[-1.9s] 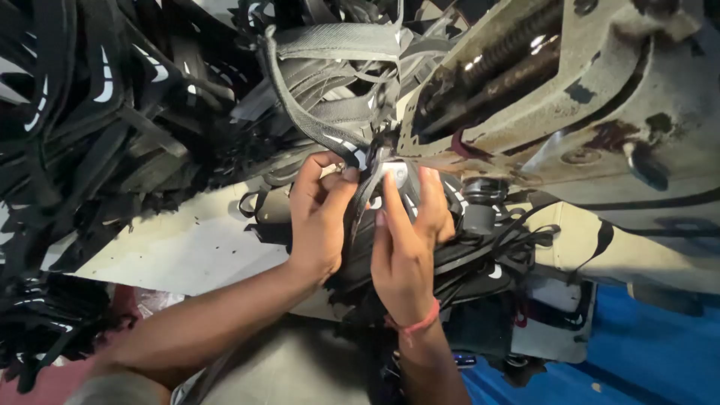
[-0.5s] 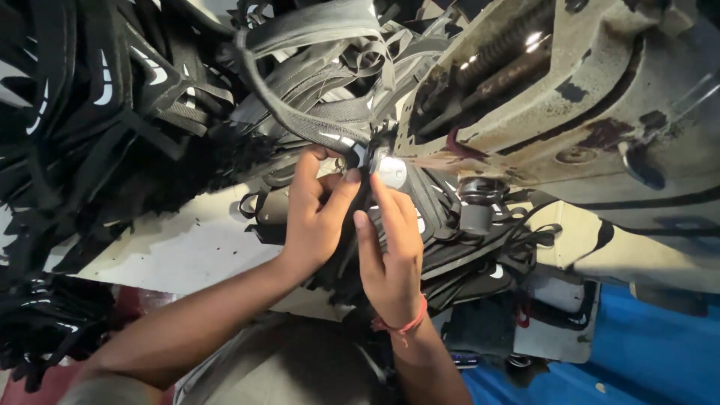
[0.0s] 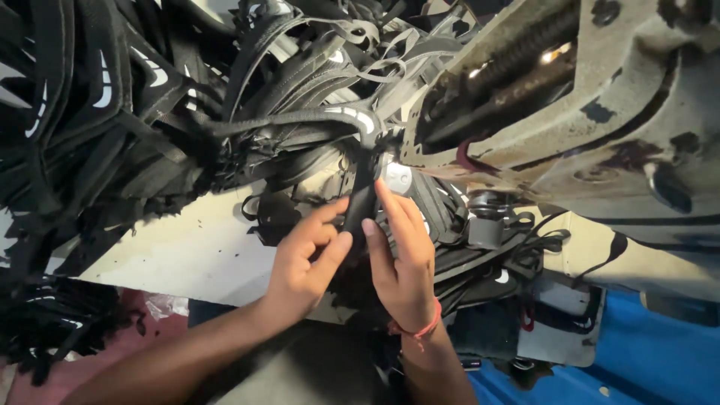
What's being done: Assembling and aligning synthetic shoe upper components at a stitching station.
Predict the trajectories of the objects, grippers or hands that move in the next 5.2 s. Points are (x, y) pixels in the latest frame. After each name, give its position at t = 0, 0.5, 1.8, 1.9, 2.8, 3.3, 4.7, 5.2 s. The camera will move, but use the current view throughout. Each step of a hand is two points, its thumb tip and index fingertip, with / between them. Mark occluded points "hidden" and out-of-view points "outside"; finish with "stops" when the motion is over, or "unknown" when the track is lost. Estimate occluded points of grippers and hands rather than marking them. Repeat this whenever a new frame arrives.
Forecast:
black V-shaped strap with white logo: (358, 118) (373, 77) (363, 70) (363, 70) (363, 70) (363, 70) hidden hidden
black V-shaped strap with white logo: hidden hidden (405, 298) (386, 300) (342, 267) (357, 219) (364, 142) (363, 160)
left hand: (344, 241)/(339, 248) (367, 164)/(373, 129) (354, 334)/(365, 305) (366, 318)/(371, 281) (354, 190)/(357, 150) (339, 244)/(347, 189) (356, 162)/(361, 141) (355, 181)/(357, 156)
right hand: (370, 222)/(380, 181) (368, 227)/(382, 183) (412, 276)/(432, 236) (395, 277)/(430, 236) (369, 216)/(381, 175) (366, 224)/(381, 178) (633, 293)/(657, 281) (614, 291)/(644, 281)

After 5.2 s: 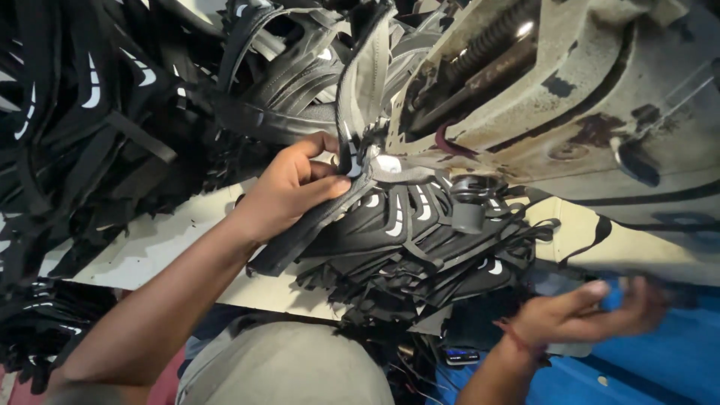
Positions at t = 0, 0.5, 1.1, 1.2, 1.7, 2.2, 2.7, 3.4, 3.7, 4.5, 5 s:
black V-shaped strap with white logo: (353, 163) (345, 155) (350, 121) (349, 113) (369, 57) (359, 56) (359, 56) (359, 56) hidden hidden hidden
black V-shaped strap with white logo: hidden hidden hidden hidden hidden (388, 284) (344, 294) (335, 259) (345, 220) (343, 158) (350, 145)
left hand: (346, 183)/(348, 159) (352, 184)/(353, 149) (332, 238)/(330, 206) (336, 221)/(329, 220) (336, 181)/(335, 184) (356, 313)/(353, 292) (343, 217)/(347, 183) (334, 221)/(325, 222) (326, 240)/(332, 197) (343, 183)/(350, 160) (341, 167)/(350, 135)
right hand: (608, 286)/(639, 275) (369, 227)/(384, 187) (354, 225)/(367, 179) (357, 224)/(367, 180) (352, 247)/(362, 207) (395, 262)/(415, 222) (364, 231)/(377, 193) (357, 217)/(370, 173) (352, 230)/(367, 178) (374, 214)/(373, 176) (609, 288)/(631, 277)

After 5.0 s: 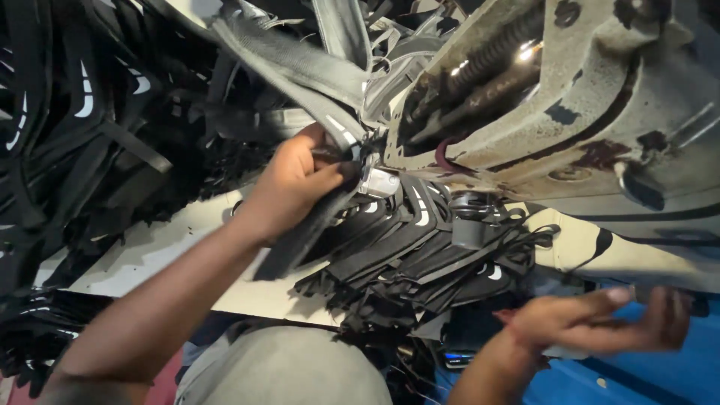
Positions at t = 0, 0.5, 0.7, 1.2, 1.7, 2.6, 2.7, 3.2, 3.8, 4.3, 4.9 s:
black V-shaped strap with white logo: (351, 146) (357, 160) (354, 147) (344, 148) (344, 111) (342, 71) stops
black V-shaped strap with white logo: hidden hidden hidden hidden hidden (383, 212) (396, 242) (369, 325) (344, 278) (343, 270) (339, 249)
left hand: (342, 169)/(351, 136) (347, 180)/(354, 157) (347, 165)/(348, 148) (343, 207)/(344, 203) (331, 238)/(329, 205) (349, 241)/(338, 217) (350, 265)/(352, 249) (321, 346)/(326, 333) (344, 213)/(345, 170) (346, 184)/(345, 157) (337, 228)/(334, 212)
right hand: (612, 290)/(635, 278) (584, 278)/(625, 273) (592, 281)/(601, 267) (363, 215)/(371, 175) (356, 224)/(364, 182) (388, 243)/(399, 218) (416, 236)/(431, 211) (377, 268)/(392, 223) (361, 241)/(377, 198) (364, 209)/(370, 179) (361, 216)/(369, 174)

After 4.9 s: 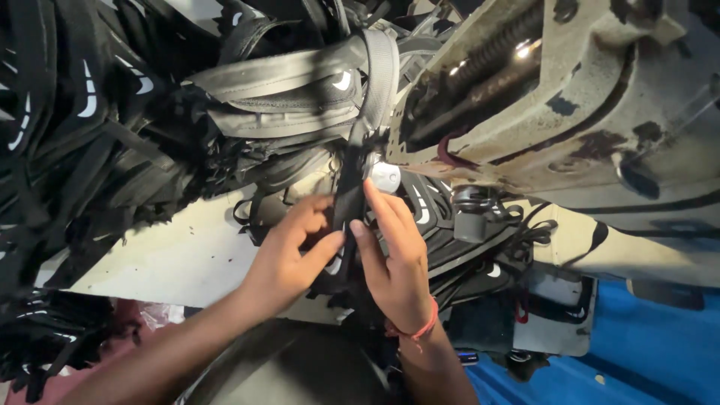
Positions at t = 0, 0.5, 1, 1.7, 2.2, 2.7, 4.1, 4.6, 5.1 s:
black V-shaped strap with white logo: (339, 256) (349, 208) (348, 184) (342, 158) (348, 147) (352, 144) (339, 153) (355, 117) (360, 61)
left hand: (336, 235)/(333, 219) (339, 208)/(343, 181) (335, 191)/(344, 175) (336, 171)/(337, 175) (340, 164)/(333, 153) (348, 167)/(341, 163) (349, 197)/(346, 178) (334, 235)/(326, 237) (347, 156)/(348, 132)
right hand: (360, 223)/(368, 181) (353, 236)/(368, 183) (364, 239)/(365, 210) (384, 246)/(393, 222) (536, 287)/(557, 273) (582, 279)/(608, 276) (356, 221)/(367, 177) (358, 228)/(365, 187) (363, 226)/(365, 187)

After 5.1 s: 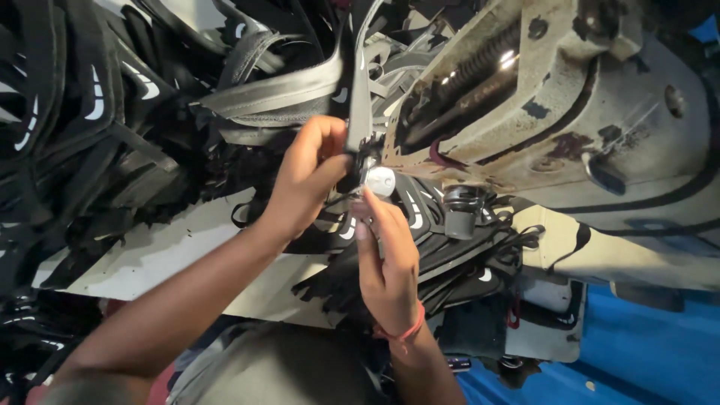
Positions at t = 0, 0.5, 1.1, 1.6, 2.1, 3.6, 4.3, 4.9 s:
black V-shaped strap with white logo: (359, 73) outside (338, 62) (357, 94) stops
black V-shaped strap with white logo: hidden hidden hidden hidden hidden hidden (364, 225) (362, 291)
tangled bunch of stitched black straps: (287, 107) (287, 107) (287, 107) (287, 107) (292, 82) (289, 102) (311, 100) (311, 100)
left hand: (346, 160)/(346, 139) outside (303, 64)/(348, 62) (321, 171)/(321, 123) (321, 148)/(346, 113) (238, 145)/(231, 144) (378, 260)/(379, 242) (359, 293)/(363, 264)
right hand: (361, 225)/(362, 188) (427, 240)/(434, 226) (425, 250)/(427, 240) (419, 257)/(422, 245) (411, 258)/(412, 248) (407, 262)/(409, 252) (404, 276)/(409, 267) (368, 290)/(393, 262)

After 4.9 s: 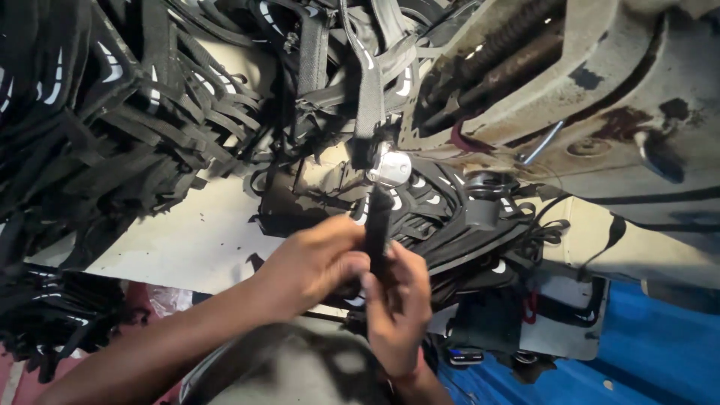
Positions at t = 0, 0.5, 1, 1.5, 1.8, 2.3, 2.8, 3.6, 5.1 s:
black V-shaped strap with white logo: (371, 276) (352, 269) (346, 252) (351, 203) (360, 161) (357, 149) (365, 130) (355, 140) (365, 81)
black V-shaped strap with white logo: hidden hidden hidden hidden hidden hidden (362, 210) hidden (397, 211)
left hand: (369, 277)/(373, 247) (354, 196)/(351, 161) (351, 188)/(347, 142) (336, 216)/(346, 160) (347, 167)/(357, 115) (365, 173)/(356, 163) (356, 154)/(363, 136) (363, 169)/(353, 153) (376, 259)/(376, 230)
right hand: (378, 275)/(406, 246) (376, 222)/(381, 191) (369, 207)/(375, 169) (355, 222)/(371, 172) (369, 207)/(370, 172) (388, 205)/(390, 164) (621, 282)/(646, 279) (382, 221)/(398, 181) (403, 217)/(417, 188)

